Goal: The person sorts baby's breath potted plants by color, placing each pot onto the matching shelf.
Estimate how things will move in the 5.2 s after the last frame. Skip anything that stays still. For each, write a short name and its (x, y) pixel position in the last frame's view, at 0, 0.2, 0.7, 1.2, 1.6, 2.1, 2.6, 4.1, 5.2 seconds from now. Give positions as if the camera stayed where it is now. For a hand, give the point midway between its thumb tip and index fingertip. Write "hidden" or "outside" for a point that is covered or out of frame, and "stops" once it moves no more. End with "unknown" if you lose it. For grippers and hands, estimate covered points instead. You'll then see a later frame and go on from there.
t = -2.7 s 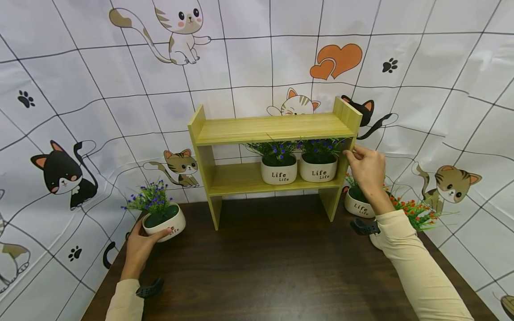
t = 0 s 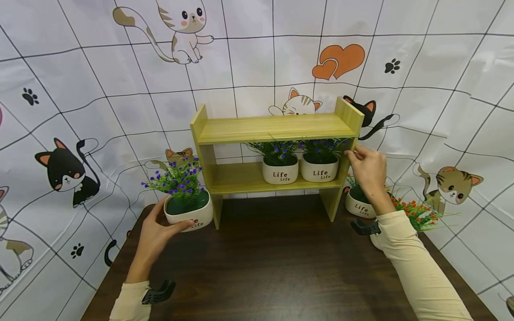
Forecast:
white pot with purple flowers: (187, 203) (190, 202) (200, 197) (215, 191) (227, 186) (237, 180) (238, 173) (238, 166) (238, 165)
left hand: (179, 206) (183, 205) (191, 201) (206, 195) (217, 189) (227, 183) (227, 175) (225, 166) (225, 166)

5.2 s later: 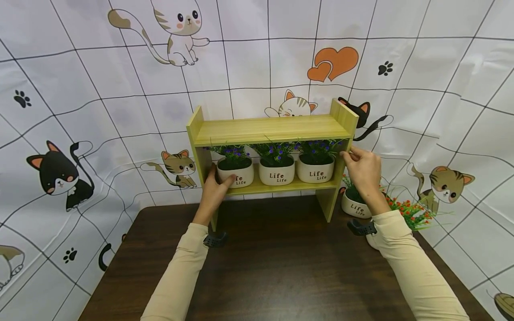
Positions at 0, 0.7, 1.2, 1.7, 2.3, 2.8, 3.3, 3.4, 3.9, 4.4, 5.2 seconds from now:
white pot with orange flowers: (403, 220) (403, 220) (403, 220) (403, 220) (403, 220) (403, 220) (403, 220) (403, 220) (403, 220) (403, 220) (392, 227)
left hand: (221, 168) (206, 170) (199, 164) (203, 168) stops
right hand: (339, 149) (339, 148) (338, 149) (342, 152) (382, 161) (426, 171) (457, 191) (461, 196) (441, 221) (402, 232) (386, 227)

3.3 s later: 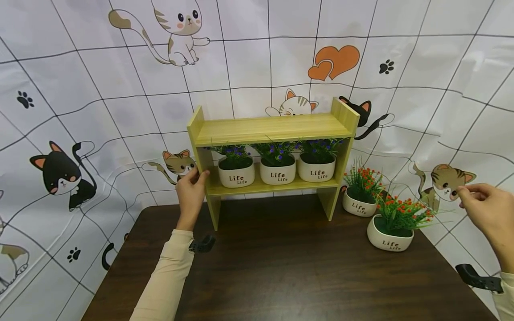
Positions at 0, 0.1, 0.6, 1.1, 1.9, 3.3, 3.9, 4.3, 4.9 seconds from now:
white pot with orange flowers: (392, 226) (392, 226) (392, 226) (392, 226) (393, 227) (390, 209) (377, 194) (367, 184) (348, 168)
right hand: (458, 189) (462, 195) (443, 220) (403, 231) (388, 226) (390, 213) (382, 201) (373, 190) (345, 172)

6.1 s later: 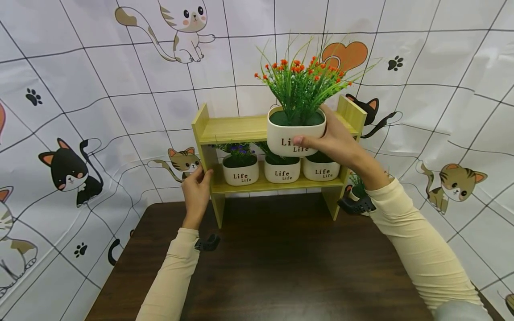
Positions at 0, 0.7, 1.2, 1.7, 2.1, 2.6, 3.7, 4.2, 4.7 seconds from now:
white pot with orange flowers: (297, 117) (269, 103) (253, 99) (254, 104) stops
right hand: (295, 123) (273, 105) (256, 102) (257, 106) (260, 106) (260, 107) (291, 102) (317, 116) (348, 134)

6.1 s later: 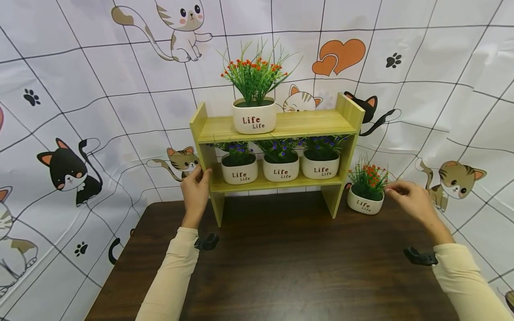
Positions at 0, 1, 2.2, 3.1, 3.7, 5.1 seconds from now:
white pot with orange flowers: (367, 193) (367, 193) (367, 197) (368, 197) (375, 196) (383, 178)
right hand: (382, 188) (376, 194) (368, 199) (368, 198) (374, 197) (380, 179)

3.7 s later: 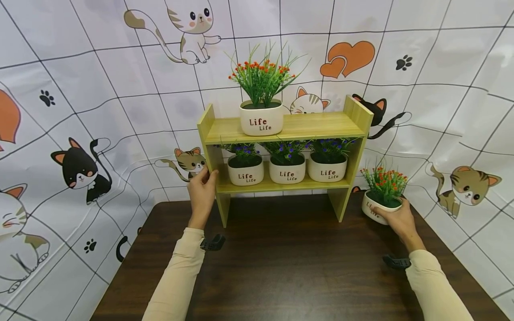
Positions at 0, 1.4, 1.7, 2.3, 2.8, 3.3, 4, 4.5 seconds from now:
white pot with orange flowers: (383, 201) (391, 182) (391, 177) (391, 169) (387, 165) (378, 157) (355, 134) (345, 109)
right hand: (382, 201) (389, 183) (390, 178) (391, 171) (384, 167) (374, 163) (353, 139) (344, 114)

